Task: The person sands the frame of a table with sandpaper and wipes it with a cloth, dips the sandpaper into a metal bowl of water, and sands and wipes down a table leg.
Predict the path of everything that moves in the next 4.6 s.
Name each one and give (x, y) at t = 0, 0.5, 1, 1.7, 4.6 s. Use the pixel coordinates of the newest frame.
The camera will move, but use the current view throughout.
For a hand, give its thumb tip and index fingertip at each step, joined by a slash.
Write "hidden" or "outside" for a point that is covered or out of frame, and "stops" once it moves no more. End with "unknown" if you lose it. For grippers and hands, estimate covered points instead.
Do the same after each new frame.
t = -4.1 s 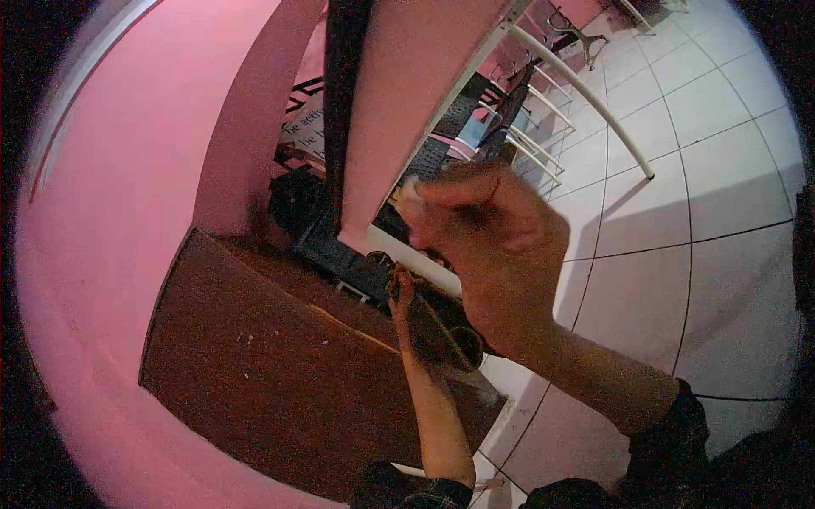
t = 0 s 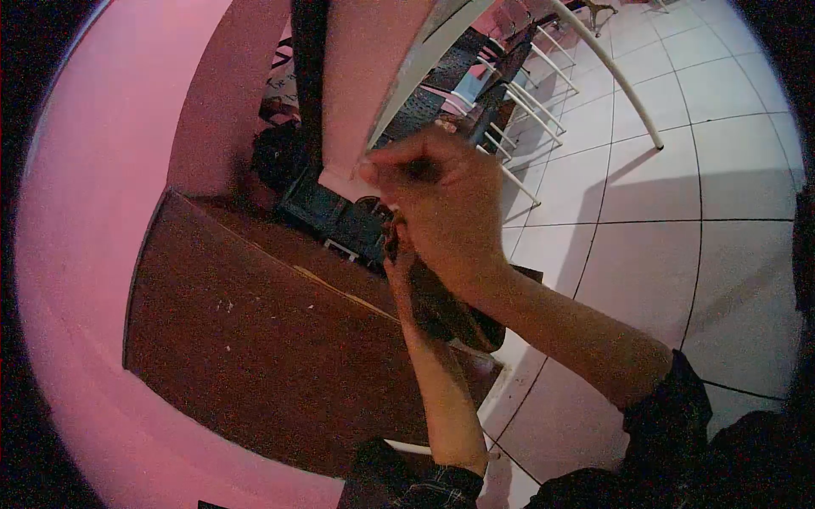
small piece of sandpaper: (363, 169) (359, 177) (356, 182) (360, 178) (363, 191)
right hand: (367, 174)/(373, 169) (364, 179)/(371, 170) (365, 191)/(364, 178) (363, 182)/(366, 176) (369, 185)/(378, 172)

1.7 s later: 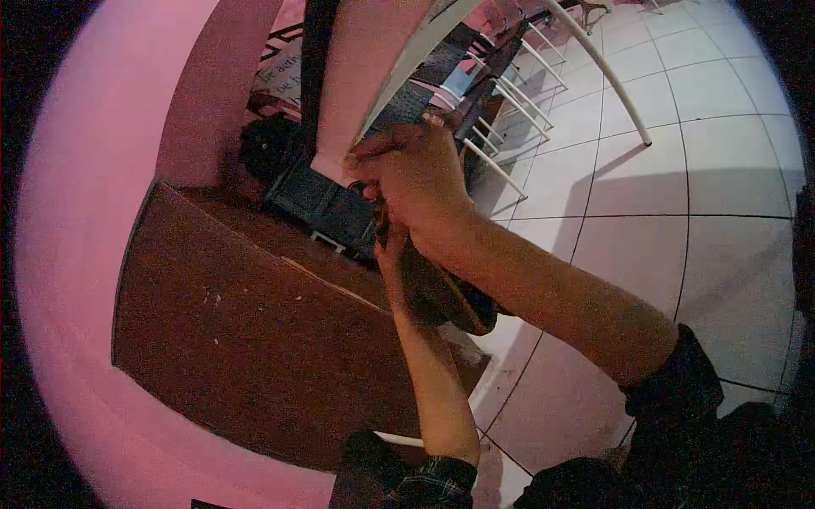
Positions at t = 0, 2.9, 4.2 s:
brown cloth with yellow trim: (438, 288) (444, 288) (450, 263)
left hand: (396, 223)/(399, 215) (395, 227)/(399, 214) (405, 210)/(417, 201)
right hand: (354, 167)/(357, 161) (360, 169)/(369, 156) (379, 138)/(385, 134)

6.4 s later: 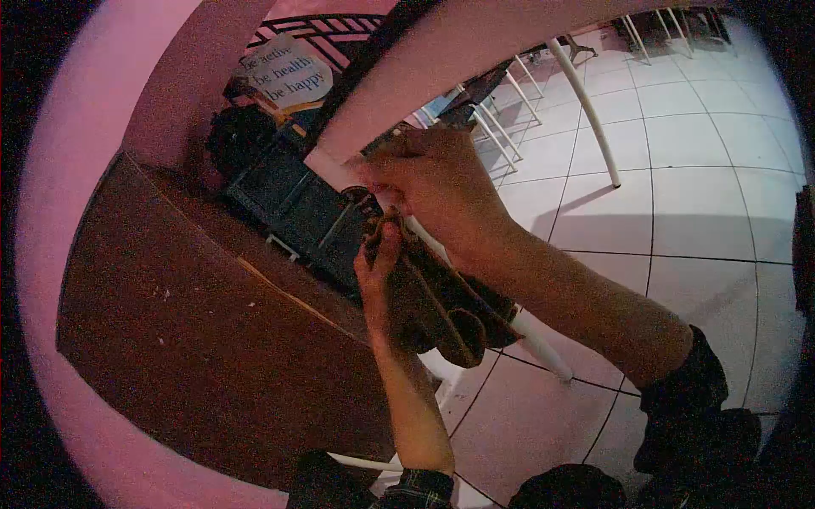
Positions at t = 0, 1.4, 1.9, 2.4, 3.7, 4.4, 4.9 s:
brown cloth with yellow trim: (436, 290) (433, 292) (444, 282) (455, 292) (441, 276) (414, 278) (389, 176)
small piece of sandpaper: (353, 167) (374, 129) (365, 145) (298, 161) (302, 129) (429, 196) (573, 263)
left hand: (387, 227)/(394, 215) (387, 220)/(399, 217) (393, 210)/(405, 202) (406, 217)/(405, 205) (406, 195)/(428, 198) (369, 212)/(371, 202) (335, 124)/(315, 141)
right hand: (368, 182)/(370, 180) (374, 135)/(370, 150) (372, 144)/(381, 142) (327, 178)/(318, 161) (333, 136)/(307, 126) (457, 203)/(424, 204) (587, 270)/(578, 264)

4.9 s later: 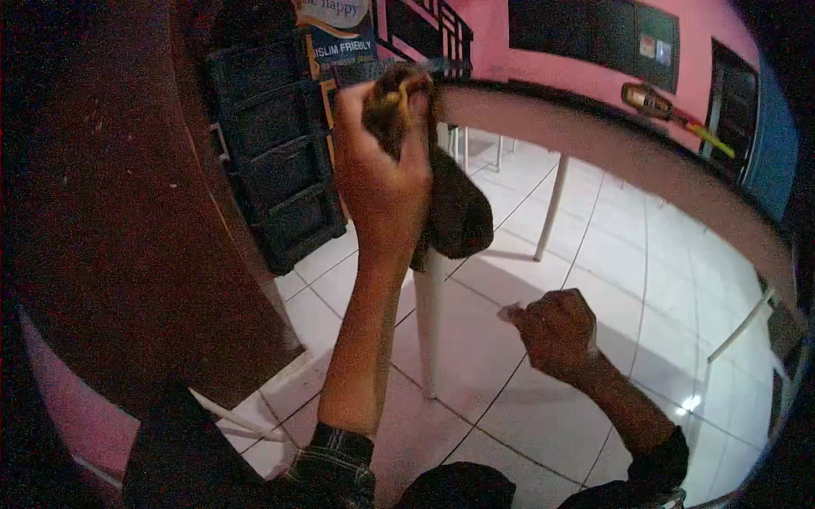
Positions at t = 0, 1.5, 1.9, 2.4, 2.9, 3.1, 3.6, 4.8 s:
brown cloth with yellow trim: (436, 178) (415, 349) (415, 349) (415, 349) (416, 352) stops
small piece of sandpaper: (508, 313) (418, 225) (424, 238) (439, 276) (438, 238) (437, 257) (436, 305) (421, 307)
left hand: (427, 105)/(389, 100) (440, 319)/(426, 297) (439, 319)/(426, 299) (437, 321)/(426, 298) stops
right hand: (518, 323)/(511, 315) (437, 250)/(415, 240) (445, 261)/(421, 251) (453, 280)/(432, 272) (445, 250)/(432, 238) (447, 267)/(429, 259) (444, 308)/(434, 302) (427, 328)/(422, 311)

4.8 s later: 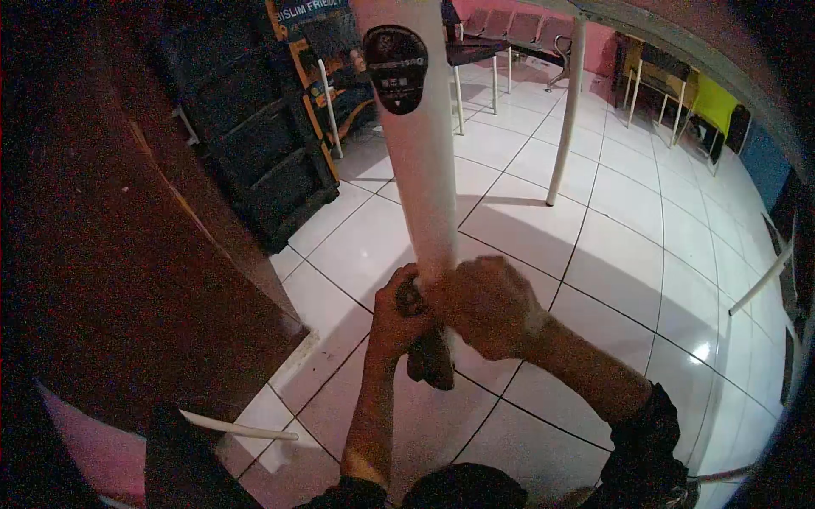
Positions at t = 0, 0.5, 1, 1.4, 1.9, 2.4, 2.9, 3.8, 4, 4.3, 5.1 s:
brown cloth with yellow trim: (428, 344) (430, 341) (430, 343) (429, 342) (430, 340) (377, 316) (432, 118) outside (545, 2) (787, 230) (510, 200)
small piece of sandpaper: (427, 288) (452, 193) (451, 247) (437, 145) (459, 188) (515, 268) (548, 286) (606, 280) (618, 272) (613, 281) (601, 300)
left hand: (451, 303)/(428, 267) (451, 304)/(428, 270) (447, 302)/(422, 267) (445, 302)/(423, 275) (446, 302)/(425, 275) (315, 318)/(274, 267) (437, 43)/(277, 5) outside outside (719, 87)/(702, 5) (517, 114)/(406, 70)
right hand: (438, 317)/(429, 293) (466, 225)/(456, 213) (450, 282)/(455, 244) (449, 178)/(454, 158) (463, 187)/(460, 173) (514, 272)/(519, 268) (550, 289)/(555, 289) (607, 283)/(615, 287) (621, 278)/(626, 280) (629, 275)/(634, 277) (602, 305)/(609, 305)

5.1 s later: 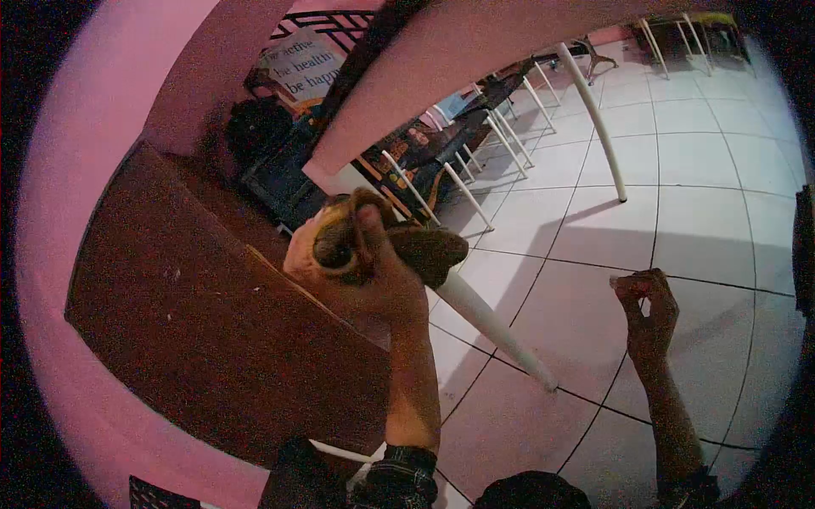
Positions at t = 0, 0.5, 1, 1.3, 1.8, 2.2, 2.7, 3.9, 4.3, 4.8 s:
brown cloth with yellow trim: (388, 244) (382, 191) (352, 176) (324, 166) (376, 217) (347, 244) (349, 266) (447, 333) (471, 347) (472, 346)
small piece of sandpaper: (614, 281) (627, 270) (614, 264) (609, 259) (636, 264) (650, 264) (618, 291) hidden (383, 233) (407, 255)
left hand: (359, 211)/(316, 219) (377, 143)/(321, 157) (401, 124)/(340, 116) (406, 157)/(338, 151) (366, 151)/(299, 141) (319, 180)/(291, 164) (289, 218)/(307, 196) (427, 292)/(433, 281) (454, 307)/(454, 295) (461, 308)/(458, 299)
right hand: (618, 285)/(624, 284) (631, 275)/(636, 275) (619, 268)/(625, 268) (615, 262)/(620, 263) (639, 268)/(645, 267) (655, 269)/(659, 268) (624, 295)/(625, 293) (355, 161)/(356, 152) (404, 263)/(388, 245) (427, 269)/(414, 261)

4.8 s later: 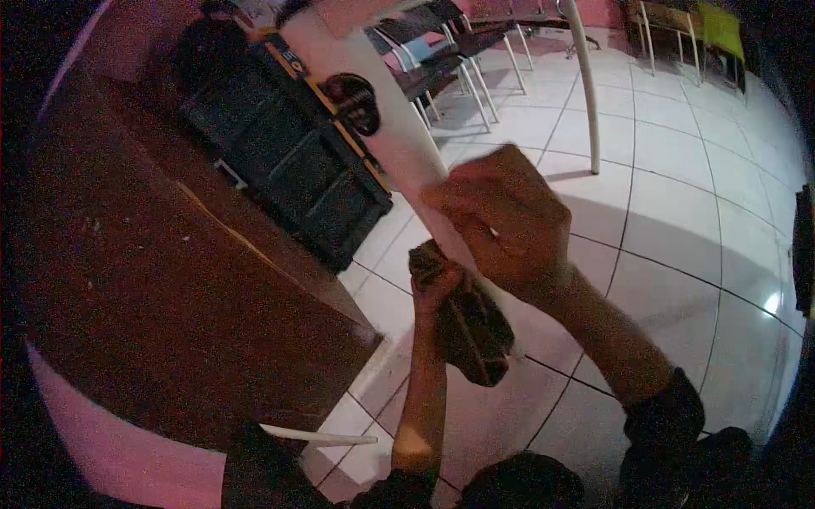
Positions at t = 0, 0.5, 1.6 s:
brown cloth with yellow trim: (463, 316) (479, 333) (487, 332)
small piece of sandpaper: (427, 196) (473, 260) (473, 226)
left hand: (453, 269)/(444, 256) (468, 295)/(463, 274) (468, 293)/(455, 283)
right hand: (453, 219)/(441, 206) (485, 272)/(476, 260) (488, 242)/(489, 235)

